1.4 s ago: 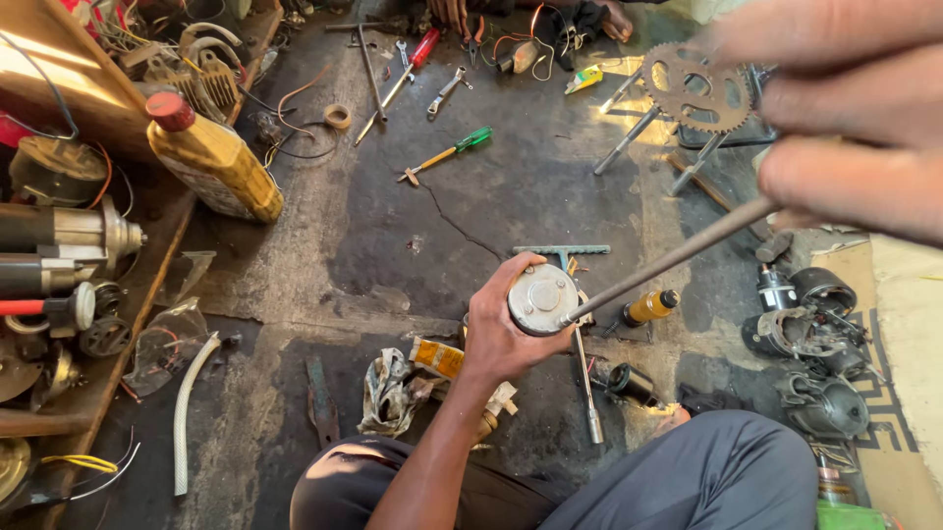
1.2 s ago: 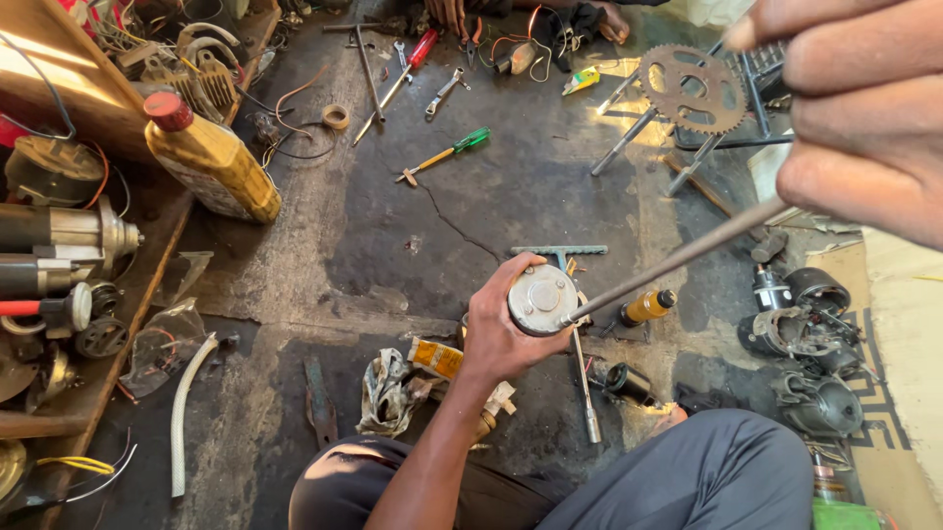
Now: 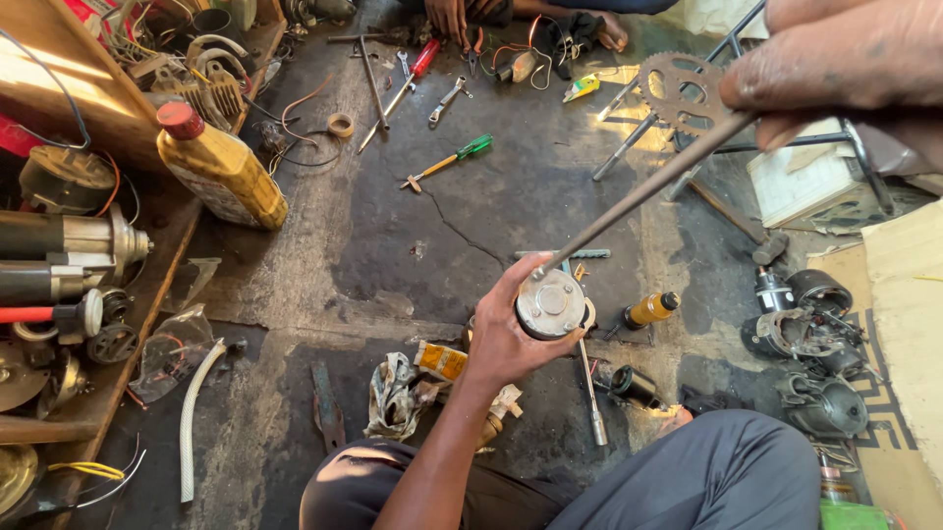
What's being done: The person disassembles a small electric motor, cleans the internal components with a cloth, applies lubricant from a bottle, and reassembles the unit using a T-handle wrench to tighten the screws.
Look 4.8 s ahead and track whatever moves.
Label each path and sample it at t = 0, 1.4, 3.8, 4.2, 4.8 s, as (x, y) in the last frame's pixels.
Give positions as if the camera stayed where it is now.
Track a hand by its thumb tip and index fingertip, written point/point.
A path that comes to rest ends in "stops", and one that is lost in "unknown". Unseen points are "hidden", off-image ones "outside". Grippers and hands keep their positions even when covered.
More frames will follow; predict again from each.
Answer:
steel T-handle socket wrench: (656, 183) (660, 129) hidden hidden (633, 176)
left hand: (582, 331)/(547, 253) (581, 331)/(543, 263) (590, 314)/(546, 262) (589, 316)/(545, 263) (584, 340)/(560, 277)
right hand: (753, 130)/(729, 99) (701, 58)/(679, 51) unknown

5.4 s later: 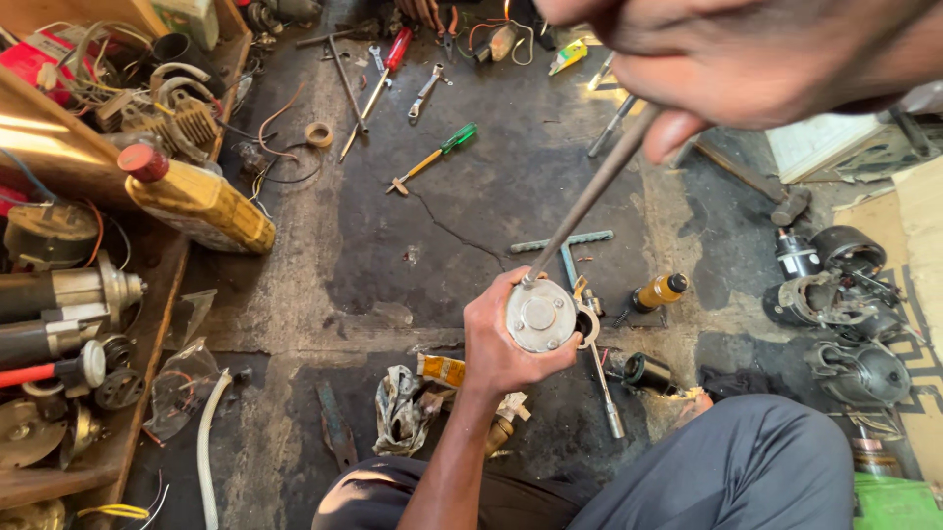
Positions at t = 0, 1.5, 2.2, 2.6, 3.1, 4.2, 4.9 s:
steel T-handle socket wrench: (604, 177) (667, 239) (664, 254) (661, 264) (639, 306) (654, 282) (623, 314)
left hand: (574, 336)/(536, 271) (578, 336)/(575, 303) (581, 341)/(575, 306) (582, 347)/(576, 304) (577, 341)/(562, 283) (579, 327)/(555, 283) (576, 325)/(554, 285)
right hand: (641, 119)/(657, 59) (720, 170)/(736, 133) (721, 212)/(742, 163) (712, 214)/(732, 162) (705, 243)/(724, 179) (782, 308)/(785, 184) (725, 333)/(778, 245)

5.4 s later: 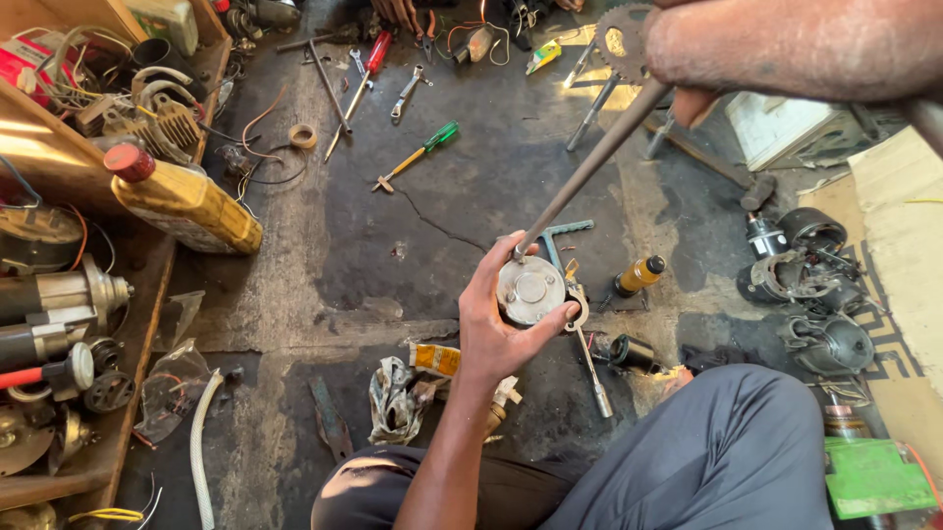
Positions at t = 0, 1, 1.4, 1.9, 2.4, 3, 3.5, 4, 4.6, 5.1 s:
steel T-handle socket wrench: (601, 152) (591, 177) (590, 161) (600, 154) (606, 173) (652, 201) (638, 206) (630, 234) (599, 258) (842, 367)
left hand: (572, 307)/(520, 232) (576, 301)/(529, 248) (574, 298)/(522, 246) (573, 298)/(522, 246) (569, 305)/(527, 247) (571, 304)/(550, 278) (573, 305)/(555, 287) (574, 300)/(534, 250) stops
right hand: (675, 69)/(681, 79) (613, 76)/(614, 90) (580, 84)/(575, 87) (542, 103)/(565, 89) (659, 143)/(717, 93) (762, 156)/(751, 116) (748, 161)/(735, 109) (701, 288)/(732, 176) (659, 292)/(725, 204) (624, 294)/(688, 212)

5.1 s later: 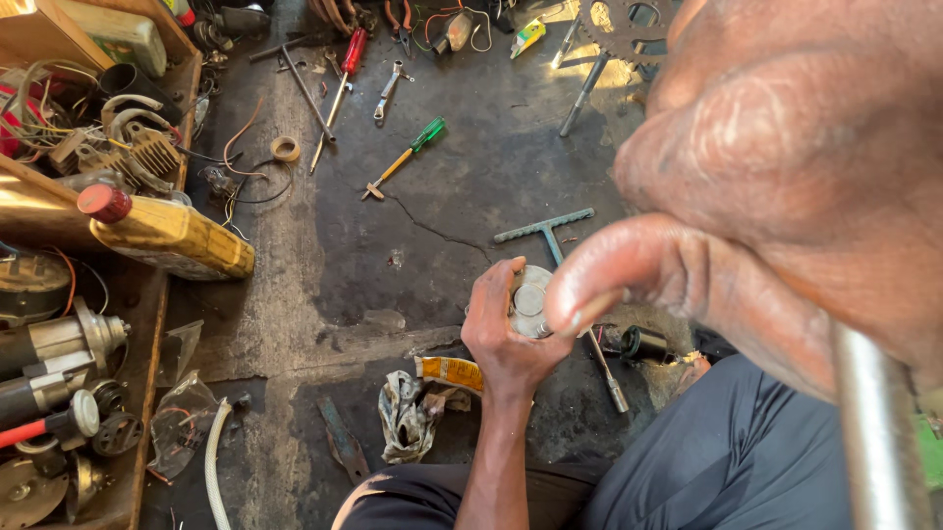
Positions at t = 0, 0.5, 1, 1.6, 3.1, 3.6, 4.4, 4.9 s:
steel T-handle socket wrench: (869, 427) (610, 332) (605, 161) hidden (583, 154) (587, 215) (602, 261) (630, 240)
left hand: (585, 301)/(519, 259) (568, 311)/(519, 263) (573, 304)/(516, 252) (569, 300)/(511, 253) (566, 295)/(511, 254) (573, 303)/(537, 281) (571, 311)/(519, 259) (567, 311)/(519, 258)
right hand: (606, 340)/(672, 236) (730, 287)/(793, 208) (694, 83)/(659, 48) unknown

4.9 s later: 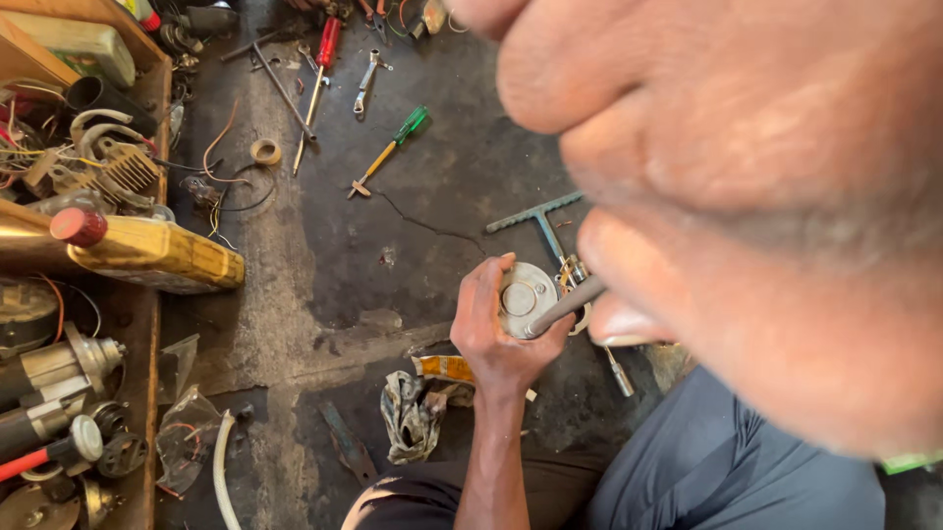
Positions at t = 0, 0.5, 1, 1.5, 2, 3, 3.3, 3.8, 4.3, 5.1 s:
steel T-handle socket wrench: (575, 299) (600, 325) (617, 342) (695, 453) (546, 436) (530, 416) stops
small metal solenoid plunger: (576, 271) (576, 271) (576, 271) (576, 271) (576, 271) (576, 271) (584, 268) (585, 256) (626, 288) hidden
yellow and white grease packet: (443, 368) (443, 368) (443, 368) (443, 368) (443, 368) (443, 368) (443, 368) (443, 368) (443, 368) (484, 383)
left hand: (566, 307)/(510, 258) (569, 303)/(504, 261) (568, 303)/(514, 258) (568, 318)/(511, 251) (564, 314)/(504, 249) (558, 304)/(480, 250) (558, 309)/(487, 248) (551, 313)/(501, 248) (563, 319)/(508, 254) (451, 391)/(448, 353)
right hand: (694, 303)/(666, 234) (639, 371)/(601, 336) (724, 269)/(685, 254) (784, 384)/(751, 377) (580, 426)/(595, 433) (565, 393)/(581, 382) (583, 282)/(600, 277) (583, 266)/(585, 265) (629, 298)/(625, 290) (589, 380)/(587, 356)

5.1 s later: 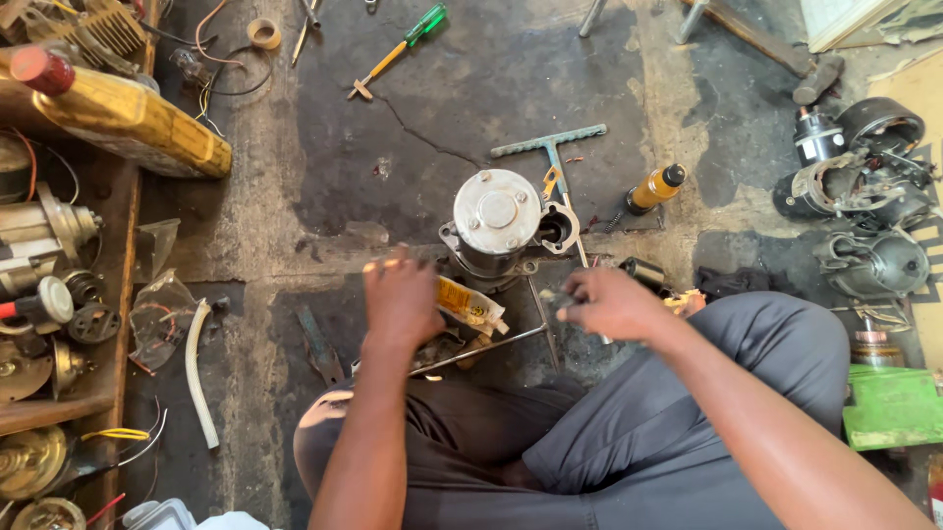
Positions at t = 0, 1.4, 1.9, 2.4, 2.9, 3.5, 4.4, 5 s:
small metal solenoid plunger: hidden (540, 323) (551, 324) (564, 307) (559, 298) (524, 312) (597, 267) (576, 208)
yellow and white grease packet: (461, 302) (496, 311) (503, 306) (500, 310) (501, 313) (496, 315) (401, 311) (348, 315)
left hand: (427, 302)/(430, 265) (493, 332)/(484, 323) (500, 326)/(504, 306) (494, 323)/(499, 302) (497, 323)/(501, 296) (497, 323)/(507, 310) (401, 319)/(386, 266) (501, 259)/(505, 174)
right hand: (564, 316)/(568, 295) (541, 339)/(542, 309) (547, 341)/(553, 317) (573, 323)/(561, 301) (568, 310)/(565, 287) (548, 325)/(544, 309) (605, 291)/(601, 256) (604, 228)/(607, 196)

